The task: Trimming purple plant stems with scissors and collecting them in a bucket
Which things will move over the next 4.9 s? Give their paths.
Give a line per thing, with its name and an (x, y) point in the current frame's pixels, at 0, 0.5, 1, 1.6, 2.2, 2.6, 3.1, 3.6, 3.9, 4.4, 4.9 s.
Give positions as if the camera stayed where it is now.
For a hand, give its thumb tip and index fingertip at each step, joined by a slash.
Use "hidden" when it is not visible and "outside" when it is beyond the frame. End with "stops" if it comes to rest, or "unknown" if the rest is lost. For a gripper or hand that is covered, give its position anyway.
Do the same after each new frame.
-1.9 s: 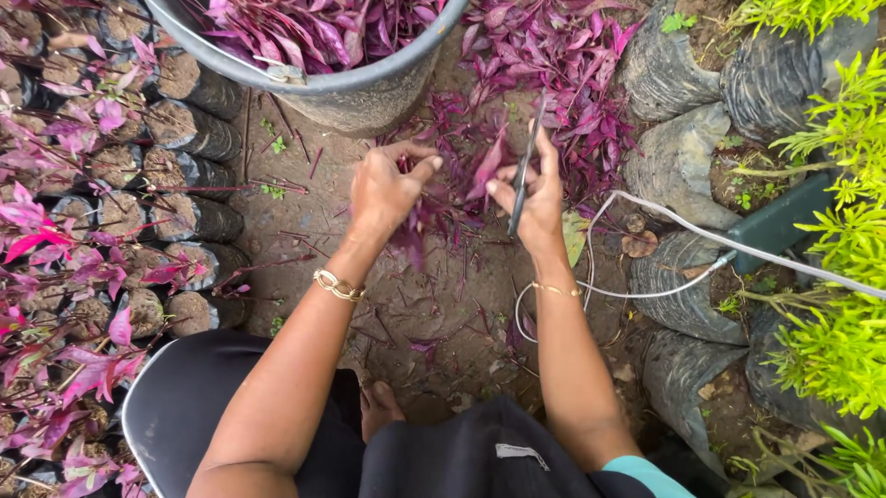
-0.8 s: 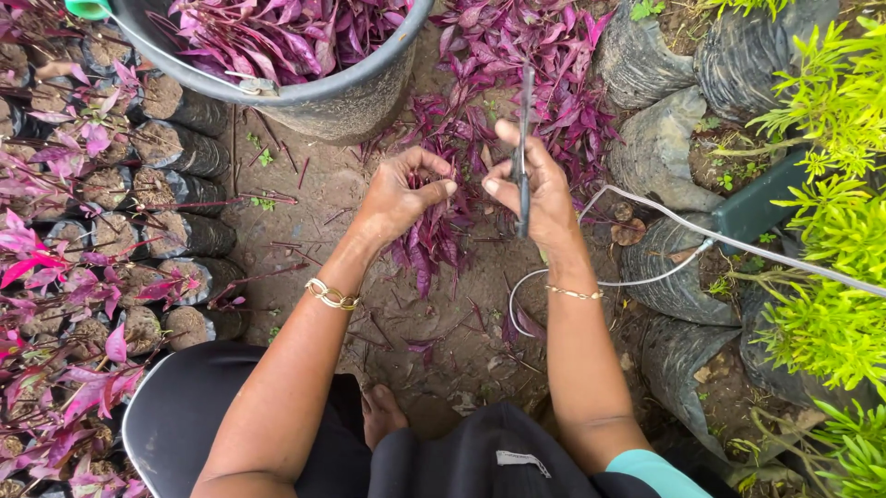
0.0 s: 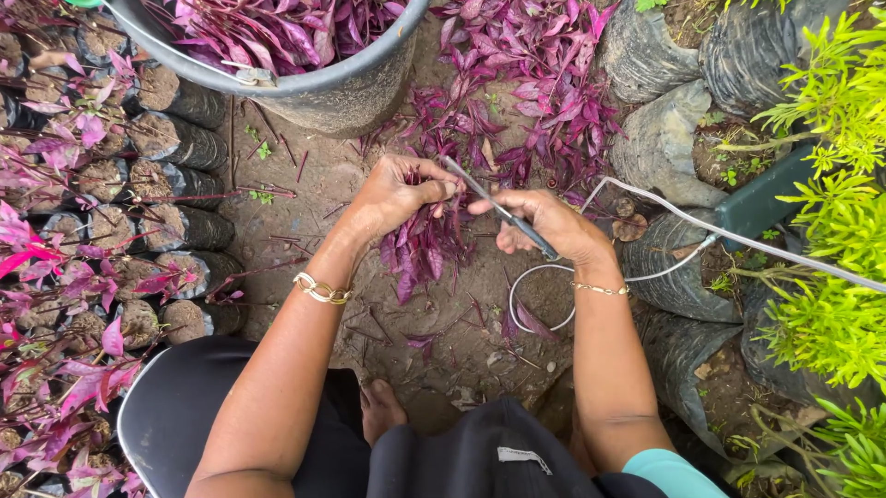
black-handled metal scissors: (498, 208) (425, 183) (488, 165) (492, 211) (448, 129) (516, 130) (494, 159) (501, 199) (504, 187) (524, 206) (525, 185)
bunch of purple leafy cuttings: (421, 232) (357, 195) (424, 226) (417, 228) (396, 222) (375, 190) (446, 217) (431, 223) (426, 231) (416, 241) (452, 249)
left hand: (453, 192)/(461, 187) (387, 175)/(366, 176) (450, 178)/(453, 167) (442, 181)/(447, 177) (418, 167)/(403, 187) (424, 196)/(434, 166) (457, 175)/(457, 168) (449, 182)/(459, 167) (446, 187)/(455, 177) (437, 199)/(424, 202) (482, 212)/(481, 201)
right hand: (499, 241)/(481, 208) (447, 214)/(441, 182) (450, 198)/(471, 159) (481, 245)/(465, 200) (437, 157)/(456, 130) (479, 151)/(499, 126) (469, 174)/(486, 147) (491, 232)/(478, 187) (503, 184)/(489, 188) (498, 227)/(519, 184) (484, 214)/(509, 172)

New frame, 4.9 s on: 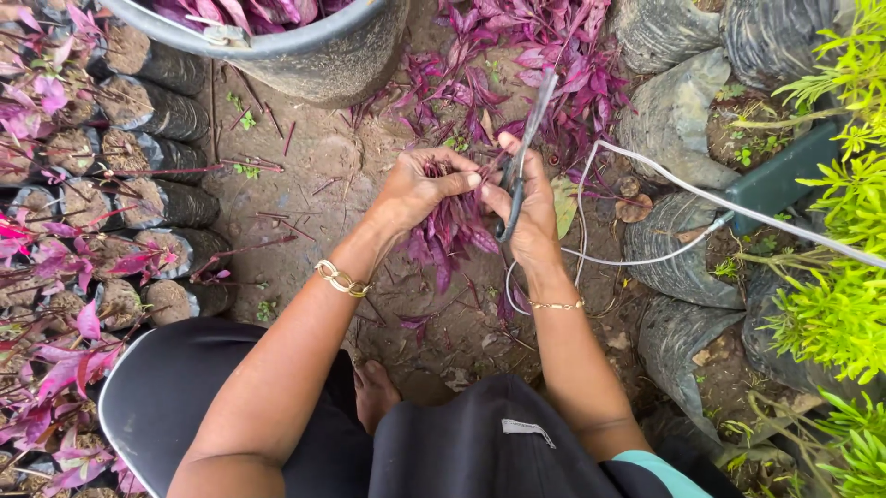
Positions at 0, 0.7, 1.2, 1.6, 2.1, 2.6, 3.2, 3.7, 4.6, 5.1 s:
black-handled metal scissors: (523, 155) (510, 202) (506, 171) (496, 173) (528, 150) (526, 154) (507, 159) (492, 190) (524, 163) (519, 183)
bunch of purple leafy cuttings: (446, 221) (431, 218) (403, 179) (400, 184) (418, 183) (416, 207) (439, 193) (430, 189) (416, 229) (443, 226)
left hand: (478, 183)/(477, 171) (457, 180)/(468, 167) (405, 113)/(416, 118) (436, 176)/(435, 172) (441, 181)/(443, 178) (441, 158)/(442, 145) (445, 148)/(448, 138) (439, 160)/(450, 150) (459, 190)/(453, 181) (468, 179)/(468, 171)
right hand: (480, 185)/(507, 141) (511, 247)/(488, 197) (482, 196)/(492, 168) (475, 195)/(483, 174) (493, 162)/(520, 142) (479, 184)/(520, 125) (480, 193)/(504, 135) (483, 229)/(477, 174) (491, 183)/(518, 151) (492, 211)/(501, 162)

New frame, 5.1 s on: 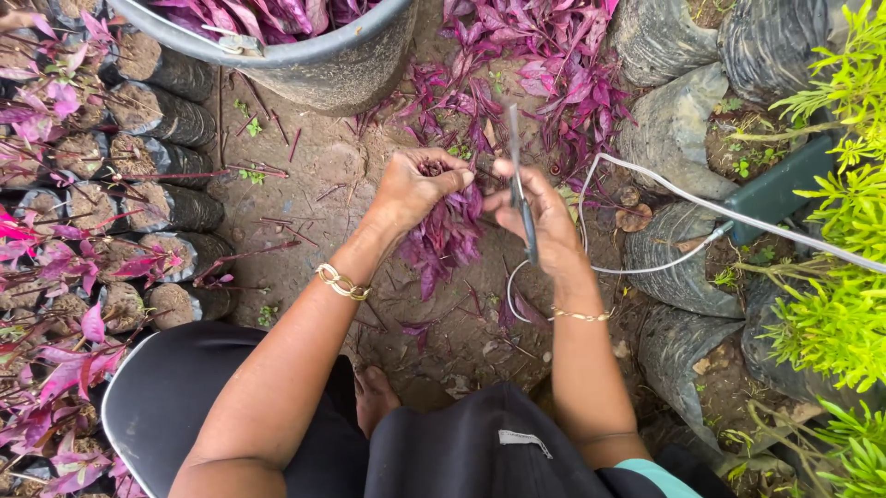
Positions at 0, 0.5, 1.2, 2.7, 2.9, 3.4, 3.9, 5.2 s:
black-handled metal scissors: (519, 184) (510, 213) (499, 157) (639, 71) (612, 47) (495, 151) (481, 155) (592, 157)
bunch of purple leafy cuttings: (443, 225) (429, 226) (383, 199) outside outside outside outside hidden
left hand: (468, 180)/(468, 171) (469, 193)/(470, 182) (447, 200)/(434, 189) outside (539, 87)/(533, 59) (416, 120)/(426, 96) (430, 128)/(433, 122) (409, 187)/(408, 188)
right hand: (492, 212)/(502, 163) (503, 245)/(488, 204) (479, 182)/(494, 154) (585, 129)/(604, 59) (544, 110)/(576, 28) (488, 190)/(456, 137) (477, 212)/(453, 142) (605, 184)/(615, 160)

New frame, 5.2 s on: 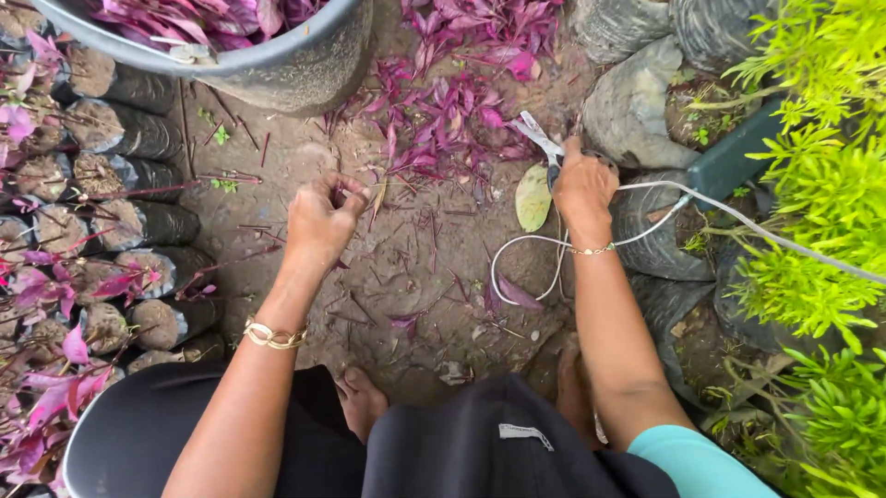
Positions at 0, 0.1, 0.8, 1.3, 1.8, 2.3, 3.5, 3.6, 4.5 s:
black-handled metal scissors: (548, 148) (544, 152) (461, 151) (444, 150) (440, 157) (419, 217) (404, 173) (399, 177) (397, 115)
bunch of purple leafy cuttings: hidden hidden (396, 222) (365, 225) (359, 225) (341, 207) (337, 238) (337, 238) (316, 227)
left hand: (363, 200)/(363, 200) (372, 201)/(373, 201) (412, 215)/(415, 182) (371, 182)/(375, 189) (370, 198)/(375, 194) (355, 197)/(363, 190) (350, 172)/(335, 168) (341, 173)/(322, 161) (309, 165)/(324, 180)
right hand: (563, 174)/(570, 149) (562, 177)/(566, 147) (436, 157)/(430, 156) (409, 174)/(430, 142) (427, 192)/(416, 150) (417, 257)/(399, 216) (371, 214)/(384, 171) (366, 215)/(379, 172) (408, 143)/(404, 110)

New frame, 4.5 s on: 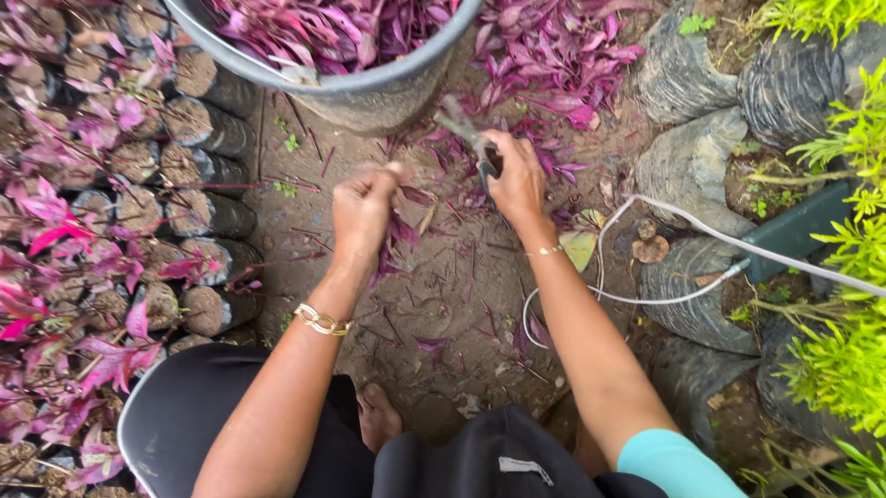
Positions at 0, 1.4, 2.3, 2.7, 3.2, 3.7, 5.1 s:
black-handled metal scissors: (476, 141) (495, 224) (553, 63) (574, 72) (513, 182) (529, 206) (537, 186)
bunch of purple leafy cuttings: (395, 232) (419, 244) (409, 240) (398, 199) (438, 242) (438, 248) (433, 275)
left hand: (400, 174)/(410, 191) (450, 197)/(457, 192) (444, 194)/(429, 214) (421, 176)/(404, 193) (467, 207)/(471, 193) (456, 199)/(462, 174) (482, 233)/(477, 222)
right hand: (480, 168)/(485, 138) (482, 266)/(475, 218) (508, 80)/(547, 62) (535, 91)/(562, 73) (483, 197)/(490, 190) (510, 233)/(507, 187) (486, 208)/(521, 166)

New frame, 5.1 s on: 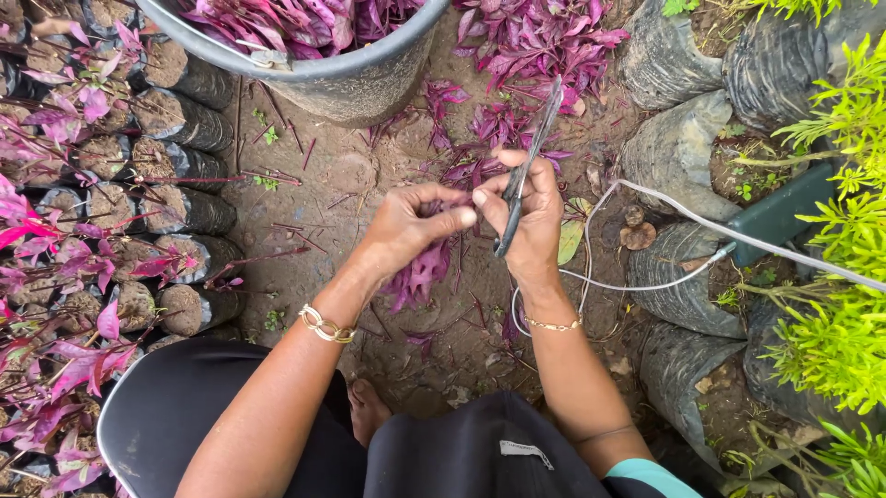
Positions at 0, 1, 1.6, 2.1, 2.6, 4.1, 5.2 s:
black-handled metal scissors: (525, 169) (503, 230) (496, 229) (536, 127) (544, 177) (478, 218) (490, 191)
left hand: (471, 219)/(466, 208) (450, 206)/(448, 188) (452, 210)/(453, 192) (457, 209)/(452, 209) (446, 210)/(435, 205) (446, 224)/(450, 225) (460, 229)/(461, 225)
right hand: (475, 193)/(508, 149) (489, 270)/(478, 222) (486, 272)/(473, 223) (540, 155)/(548, 125) (492, 213)/(520, 147) (467, 224)/(482, 182) (459, 231)/(479, 174)

